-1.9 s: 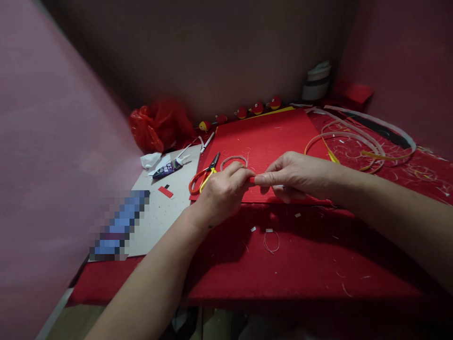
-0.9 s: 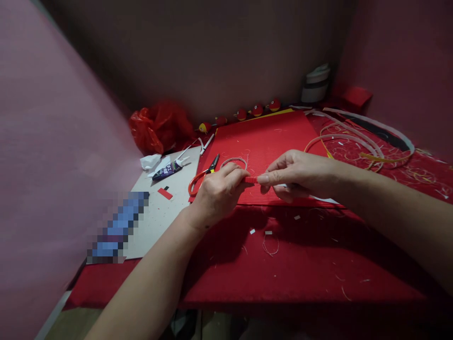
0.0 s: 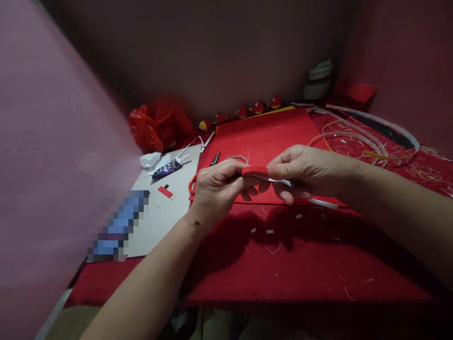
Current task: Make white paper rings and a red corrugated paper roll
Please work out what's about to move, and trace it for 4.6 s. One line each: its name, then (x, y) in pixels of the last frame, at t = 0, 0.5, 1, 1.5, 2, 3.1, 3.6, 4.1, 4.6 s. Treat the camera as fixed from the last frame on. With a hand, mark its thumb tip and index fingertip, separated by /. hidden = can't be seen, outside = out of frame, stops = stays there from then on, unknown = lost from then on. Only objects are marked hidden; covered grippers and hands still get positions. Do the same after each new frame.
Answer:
left hand: (261, 178)/(262, 180) (255, 179)/(253, 181) (262, 178)/(263, 181) (255, 180)/(254, 181) (258, 177)/(258, 177) (260, 178)/(261, 180) (252, 178)/(253, 180) (261, 177)/(261, 181) (252, 178)/(253, 180)

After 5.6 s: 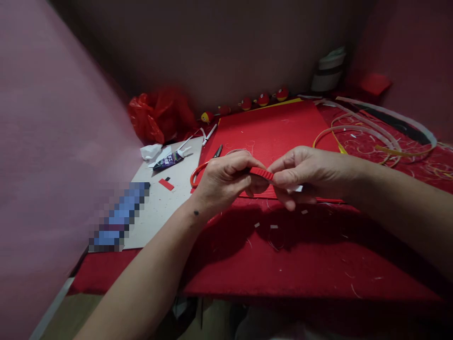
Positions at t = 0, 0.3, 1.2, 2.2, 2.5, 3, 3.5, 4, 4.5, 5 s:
red corrugated paper roll: (260, 176) (260, 178) (259, 179) (260, 175) (254, 162) (254, 163) (260, 160) (265, 159) (268, 164) (273, 164)
left hand: (262, 175)/(267, 177) (262, 179)/(261, 178) (259, 179)/(262, 176) (269, 180)/(265, 163) (261, 163)/(260, 157) (262, 169)/(256, 144) (260, 169)/(251, 143) (260, 167)/(256, 168) (251, 165)/(249, 167) (227, 157)/(231, 158)
right hand: (268, 183)/(279, 196) (270, 188)/(268, 195) (264, 183)/(275, 192) (260, 168)/(259, 187) (260, 166)/(249, 160) (258, 175)/(240, 154) (258, 171)/(251, 151) (258, 169)/(257, 155) (259, 171)/(253, 165) (263, 171)/(260, 166)

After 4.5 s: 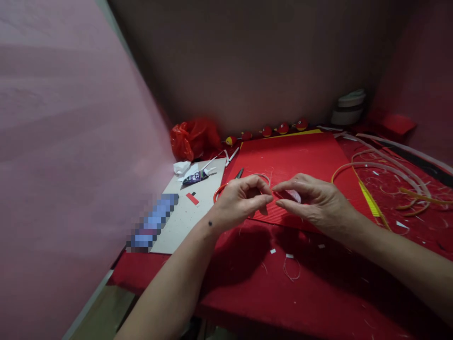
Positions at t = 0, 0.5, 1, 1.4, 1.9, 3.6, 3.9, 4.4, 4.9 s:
red corrugated paper roll: (287, 195) (292, 194) (299, 185) (299, 184) (297, 187) (297, 202) (298, 194) (290, 207) (292, 200)
white paper strip ring: (258, 183) (258, 183) (258, 183) (260, 177) (263, 184) (271, 209) (273, 202) hidden hidden
left hand: (273, 197)/(271, 197) (249, 181)/(252, 182) (262, 184)/(262, 187) (268, 177)/(268, 179) (265, 185)/(263, 188) (299, 242)/(284, 227) (263, 220)/(266, 217) (272, 223)/(275, 197) (259, 203)/(264, 206)
right hand: (279, 201)/(274, 194) (282, 199)/(280, 194) (290, 187)/(287, 184) (291, 186)/(289, 183) (288, 190)/(285, 183) (292, 197)/(284, 193) (290, 196)/(284, 193) (290, 212)/(280, 205) (285, 209)/(278, 201)

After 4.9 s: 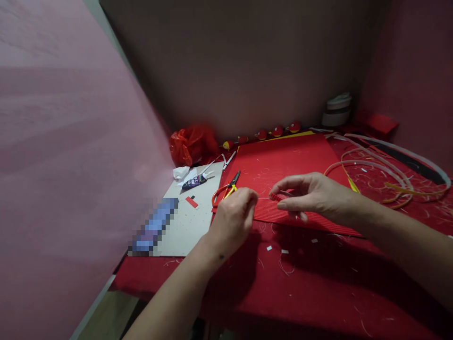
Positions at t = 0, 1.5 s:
red corrugated paper roll: (283, 197) (280, 212)
left hand: (254, 202)/(259, 205) (268, 211)/(269, 220)
right hand: (277, 206)/(272, 200) (277, 218)/(271, 212)

